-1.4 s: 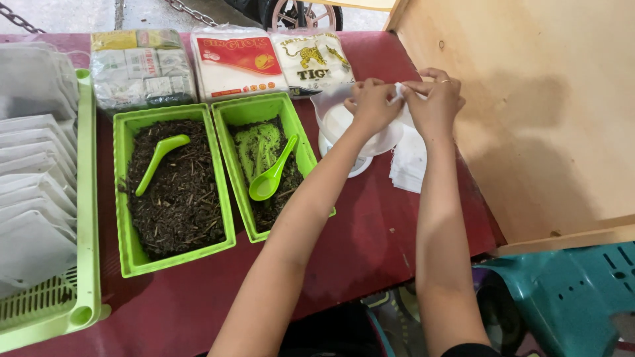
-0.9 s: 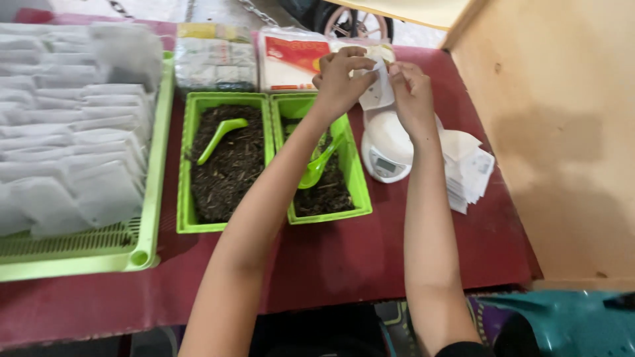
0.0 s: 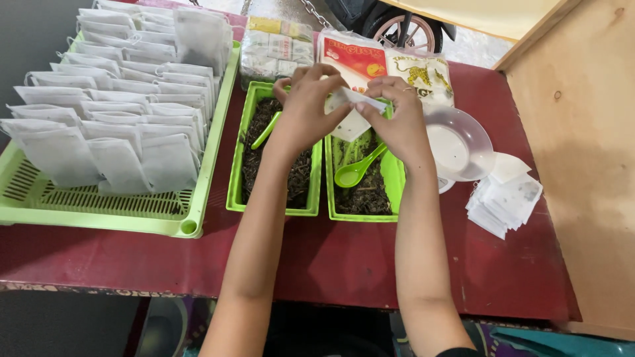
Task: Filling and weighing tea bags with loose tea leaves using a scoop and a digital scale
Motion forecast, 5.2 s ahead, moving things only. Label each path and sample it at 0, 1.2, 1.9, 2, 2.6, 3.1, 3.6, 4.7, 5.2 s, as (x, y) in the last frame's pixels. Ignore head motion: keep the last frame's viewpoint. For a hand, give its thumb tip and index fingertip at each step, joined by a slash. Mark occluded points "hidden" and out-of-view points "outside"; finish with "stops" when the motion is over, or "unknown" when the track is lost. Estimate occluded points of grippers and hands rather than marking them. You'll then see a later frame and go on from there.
white drawstring tea bag: (352, 114) (345, 131) (341, 144) (343, 147) (357, 118) (357, 106) (358, 118) (342, 120) (344, 125)
left hand: (351, 103)/(347, 97) (340, 115)/(340, 118) (353, 139)/(344, 123) (352, 137)/(342, 128) (354, 110)/(346, 91) (348, 105)/(341, 107) (347, 112)/(341, 107) (322, 137)/(318, 121) (325, 140)/(320, 123)
right hand: (358, 104)/(363, 99) (353, 125)/(350, 108) (360, 124)/(362, 121) (359, 125)/(365, 121) (368, 109)/(367, 103) (367, 108)/(365, 98) (372, 106)/(377, 99) (380, 142)/(381, 131) (376, 144)/(378, 139)

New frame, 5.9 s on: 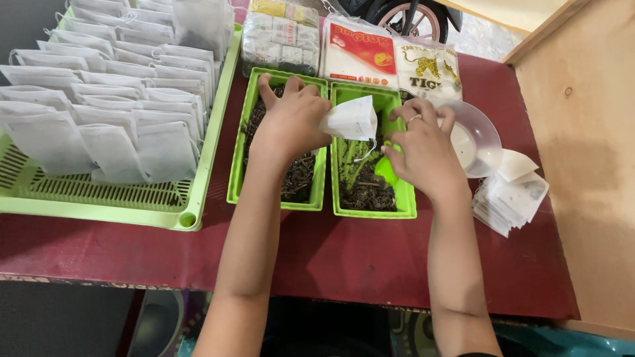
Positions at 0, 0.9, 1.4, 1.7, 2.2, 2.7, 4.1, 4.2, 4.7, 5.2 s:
white drawstring tea bag: (350, 119) (349, 124) (341, 125) (333, 127) (360, 126) (359, 120) (338, 126) (338, 130) (346, 140) (350, 128)
green plastic scoop: (387, 166) (376, 158) (399, 133) (406, 124) (415, 110) (411, 102) (395, 130) (403, 120) (418, 111) (430, 95)
left hand: (327, 132)/(323, 117) (328, 138)/(321, 123) (317, 138)/(313, 131) (303, 135)/(302, 130) (347, 151)/(334, 136) (359, 143)/(329, 141) (325, 142)/(313, 130) (327, 142)/(313, 132) (335, 151)/(322, 140) (353, 139)/(319, 146)
right hand: (387, 150)/(391, 147) (382, 141)/(384, 138) (409, 117)/(412, 118) (438, 101)/(440, 105) (441, 95)/(443, 98) (441, 122)/(440, 109) (411, 114)/(413, 115) (427, 104)/(431, 104) (450, 91)/(453, 93) (473, 83)/(469, 88)

